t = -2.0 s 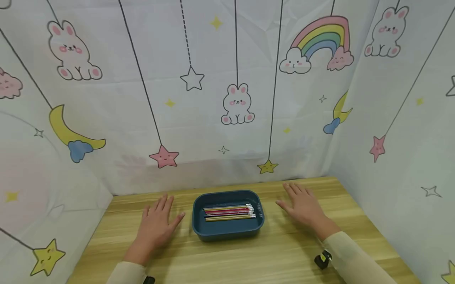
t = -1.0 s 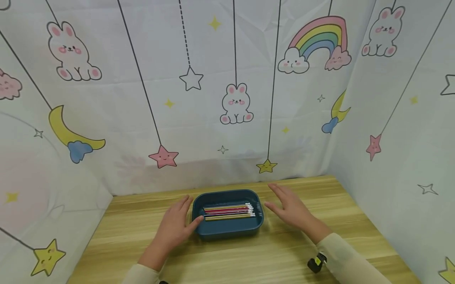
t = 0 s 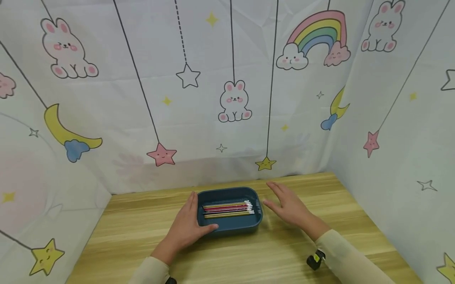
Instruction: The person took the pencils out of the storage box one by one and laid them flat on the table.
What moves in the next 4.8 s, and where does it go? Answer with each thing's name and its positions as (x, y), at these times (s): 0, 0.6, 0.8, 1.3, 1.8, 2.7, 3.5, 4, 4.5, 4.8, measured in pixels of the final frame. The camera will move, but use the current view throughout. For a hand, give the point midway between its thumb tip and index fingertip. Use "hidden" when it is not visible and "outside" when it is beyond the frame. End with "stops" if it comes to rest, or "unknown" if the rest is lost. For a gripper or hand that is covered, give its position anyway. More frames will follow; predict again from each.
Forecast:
yellow striped pencil: (229, 215) (229, 215) (229, 215) (229, 215) (229, 215) (225, 217) (226, 216) (229, 207) (239, 196) (252, 190)
right hand: (261, 190) (248, 194) (240, 196) (222, 205) (216, 213) (217, 217) (218, 216) (220, 206) (230, 196) (241, 190)

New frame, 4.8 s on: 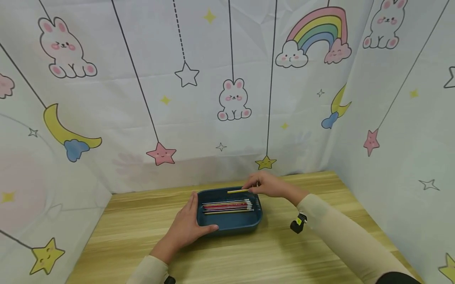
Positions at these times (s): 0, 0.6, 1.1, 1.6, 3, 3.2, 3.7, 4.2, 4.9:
yellow striped pencil: (251, 189) (272, 184) (282, 182) (285, 187) (283, 191) stops
right hand: (241, 189) (261, 184) (272, 183) (273, 187) (271, 190) (271, 189) (254, 185) (237, 191) (218, 201)

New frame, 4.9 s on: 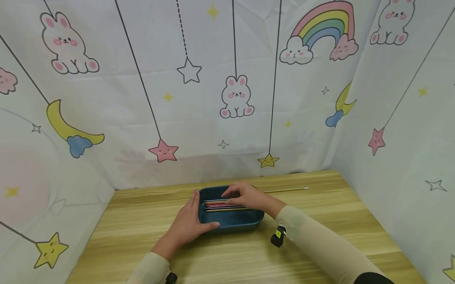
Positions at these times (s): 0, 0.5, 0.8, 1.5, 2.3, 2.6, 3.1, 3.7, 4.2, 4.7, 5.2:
yellow striped pencil: (231, 210) (231, 210) (231, 210) (228, 212) (228, 212) (228, 211) (229, 208) (230, 200) (243, 197) (261, 192) (280, 189)
right hand: (220, 199) (217, 205) (217, 207) (218, 212) (218, 212) (218, 210) (218, 207) (220, 201) (233, 195) (252, 190) (268, 187)

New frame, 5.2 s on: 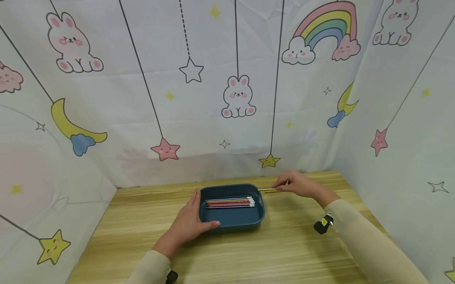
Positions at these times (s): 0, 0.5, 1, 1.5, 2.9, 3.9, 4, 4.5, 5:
yellow striped pencil: (281, 189) (287, 190) stops
right hand: (269, 187) (277, 188) (278, 192) (277, 193) (274, 191) (242, 189) (238, 190) (223, 201) (217, 204)

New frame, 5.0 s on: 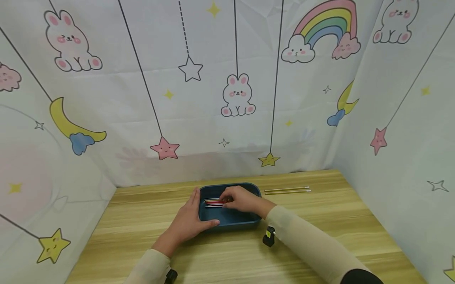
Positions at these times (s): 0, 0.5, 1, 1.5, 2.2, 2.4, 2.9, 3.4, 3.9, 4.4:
dark blue striped pencil: (227, 206) (227, 206) (227, 209) (228, 209) (227, 208) (228, 206) (229, 202) (243, 195) (262, 192) (278, 191)
right hand: (217, 203) (218, 206) (218, 209) (218, 209) (218, 208) (217, 207) (220, 201) (235, 196) (253, 192) (268, 190)

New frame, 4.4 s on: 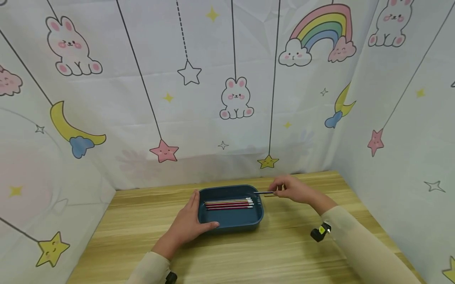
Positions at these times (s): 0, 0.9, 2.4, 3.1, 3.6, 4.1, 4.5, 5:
dark blue striped pencil: (277, 192) (287, 192) (288, 197) stops
right hand: (267, 192) (279, 191) (276, 196) (277, 195) (276, 195) (276, 194) (266, 190) (251, 191)

